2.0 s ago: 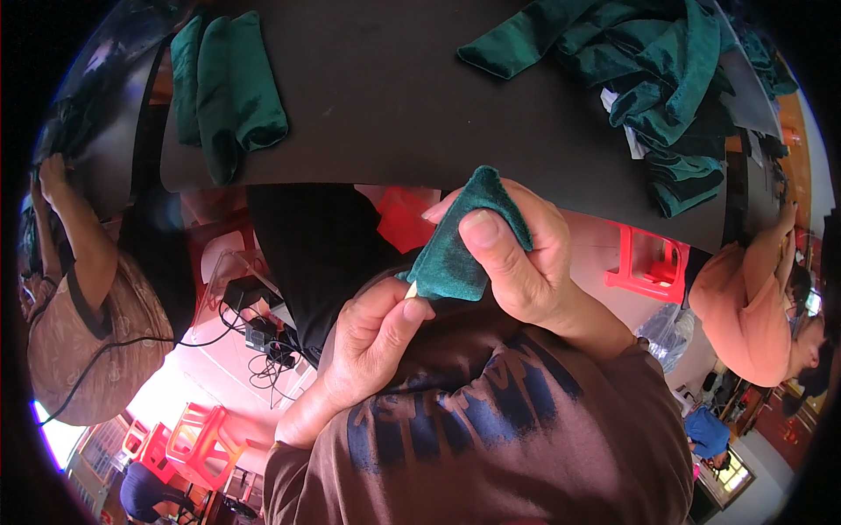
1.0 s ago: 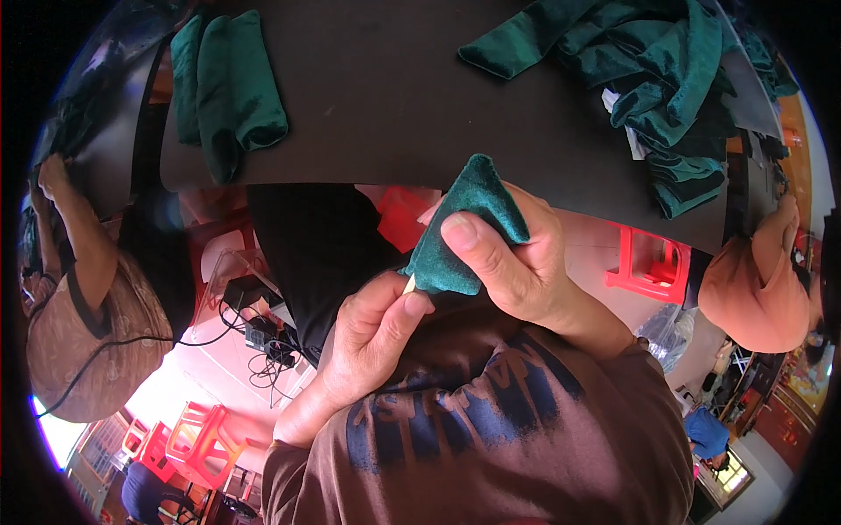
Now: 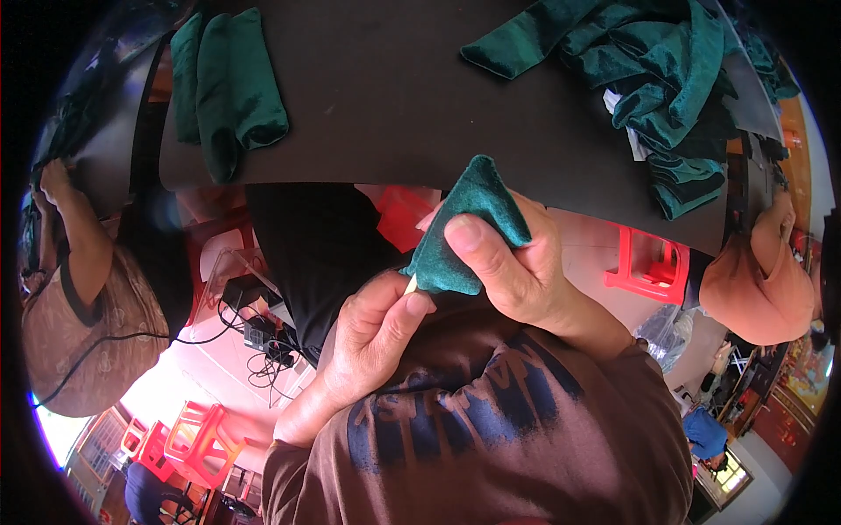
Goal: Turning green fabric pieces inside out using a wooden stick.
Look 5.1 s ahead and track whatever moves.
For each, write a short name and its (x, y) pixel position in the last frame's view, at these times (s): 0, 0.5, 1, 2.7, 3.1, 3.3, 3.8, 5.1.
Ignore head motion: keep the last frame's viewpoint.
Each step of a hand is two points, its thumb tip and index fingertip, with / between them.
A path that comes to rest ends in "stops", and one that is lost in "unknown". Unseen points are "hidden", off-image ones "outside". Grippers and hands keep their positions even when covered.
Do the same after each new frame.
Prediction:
wooden stick: (411, 285) (413, 288) (411, 295) hidden hidden (418, 268) (418, 269) (441, 282)
green velvet fabric piece: (465, 224) (467, 232) (467, 240) hidden (484, 193) (479, 193) (479, 194) (544, 212)
right hand: (452, 232)/(446, 234) (449, 241)/(448, 246) (445, 265)/(445, 265) unknown

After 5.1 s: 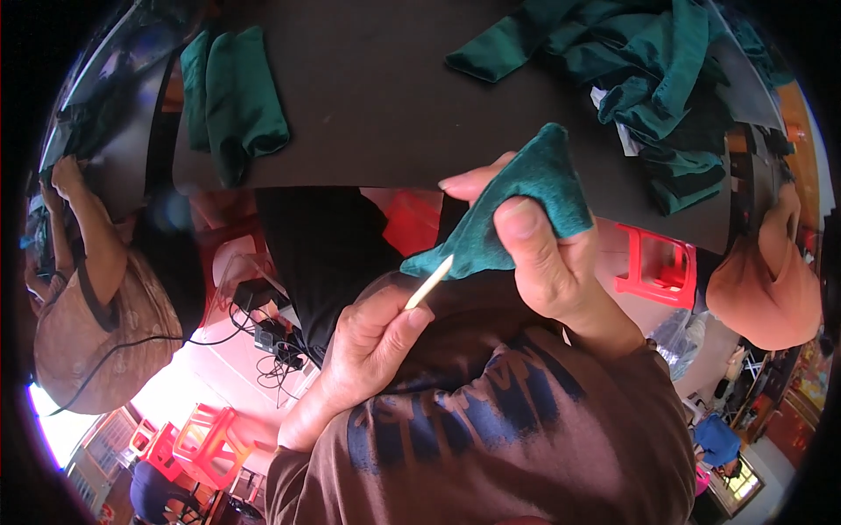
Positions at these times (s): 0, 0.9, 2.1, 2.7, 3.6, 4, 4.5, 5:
wooden stick: (431, 281) (396, 297) (420, 303) (416, 294) (412, 297) (403, 294) (412, 253) (422, 213)
green velvet fabric piece: (510, 207) (436, 266) (463, 251) (463, 242) (459, 242) (447, 248) (446, 245) (721, 112)
left hand: (421, 311)/(424, 314) (404, 306)/(419, 302) (422, 319)/(437, 305) (420, 308)/(433, 309) (411, 309)/(428, 304) (397, 303)/(421, 293) (400, 297)/(415, 309) (405, 274)/(419, 292)
right hand: (510, 213)/(459, 190) (522, 424)/(454, 312) (473, 264)/(467, 261) (464, 262)/(465, 264) (458, 262)/(459, 269) (434, 287)/(440, 276) (429, 279)/(439, 270) (794, 120)/(771, 119)

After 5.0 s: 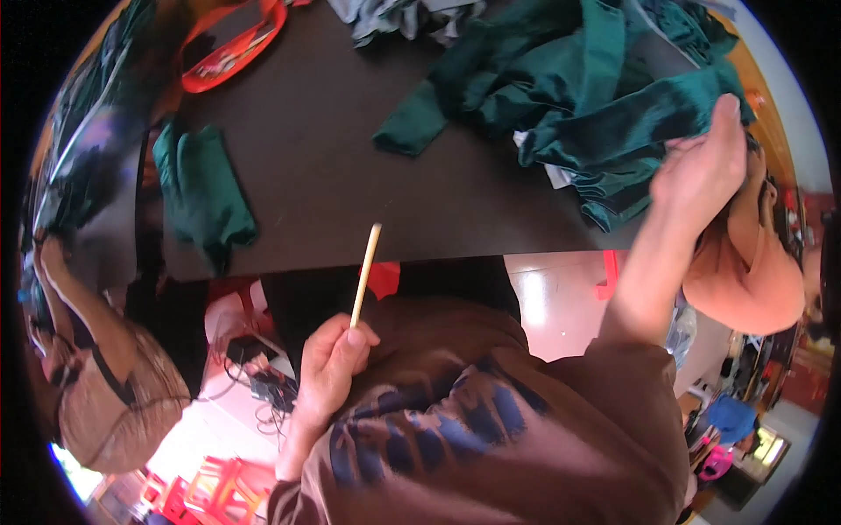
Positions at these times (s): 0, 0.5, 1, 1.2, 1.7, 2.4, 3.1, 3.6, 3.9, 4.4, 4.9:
wooden stick: (365, 276) (249, 251) (229, 267) (224, 238) (207, 175) (278, 192) (289, 198) (284, 214) (302, 216) (316, 219) (327, 219)
green velvet fabric piece: (226, 184) (226, 184) (229, 175) (254, 180) (274, 236) (365, 198) (331, 249) (343, 265) (345, 268) (353, 269) (354, 276)
left hand: (356, 329)/(373, 341) (273, 308)/(295, 308) (250, 318)/(269, 317) (243, 299)/(268, 300) (260, 266)/(281, 232) (309, 320)/(326, 294) (336, 283)/(330, 290) (331, 285)/(329, 280) (349, 291)/(337, 281) (352, 294)/(341, 287) (346, 303)/(339, 298)
right hand: (728, 104)/(702, 110) (365, 209)/(360, 186) (269, 202)/(267, 197) (285, 198)/(287, 188) (367, 306)/(343, 259) (395, 177)/(364, 202) (360, 264)/(363, 224) (366, 283)/(362, 272) (359, 281)/(359, 266) (371, 288)/(370, 279) (372, 295)/(370, 282)

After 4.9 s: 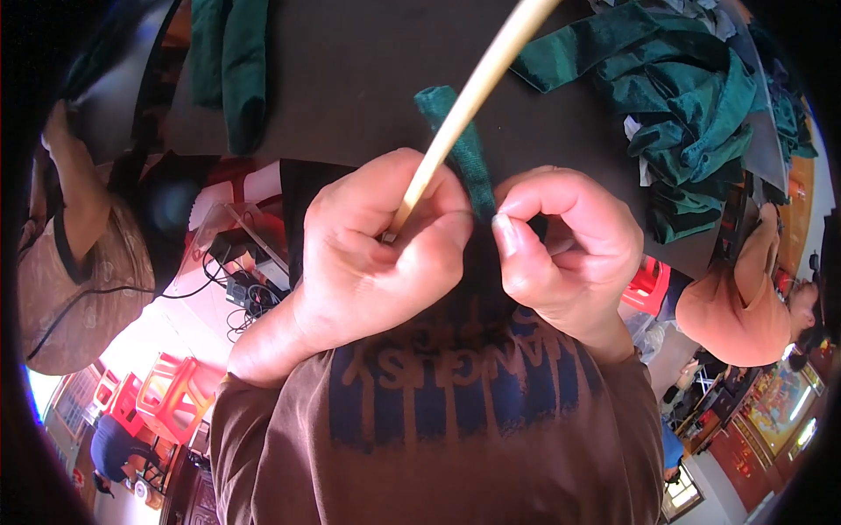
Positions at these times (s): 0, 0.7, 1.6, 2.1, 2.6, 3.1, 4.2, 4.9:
wooden stick: (460, 115) (473, 113) (423, 123) (512, 194) (509, 129) (458, 123) (465, 115) (538, 148)
green velvet fabric piece: (481, 199) (476, 199) (475, 202) (595, 130) (508, 135) (500, 136) (503, 188) (516, 214)
left hand: (448, 229)/(444, 222) (441, 221)/(442, 208) (443, 225)/(443, 213) (444, 267)/(442, 278) (458, 199)/(458, 245) (465, 147)/(488, 137) (489, 217)/(490, 207) (494, 261)/(487, 258)
right hand: (492, 230)/(506, 216) (480, 230)/(498, 218) (489, 231)/(507, 221) (611, 166)/(620, 156) (534, 136)/(548, 123) (520, 151)/(538, 145) (519, 217)/(531, 182) (517, 238)/(516, 231)

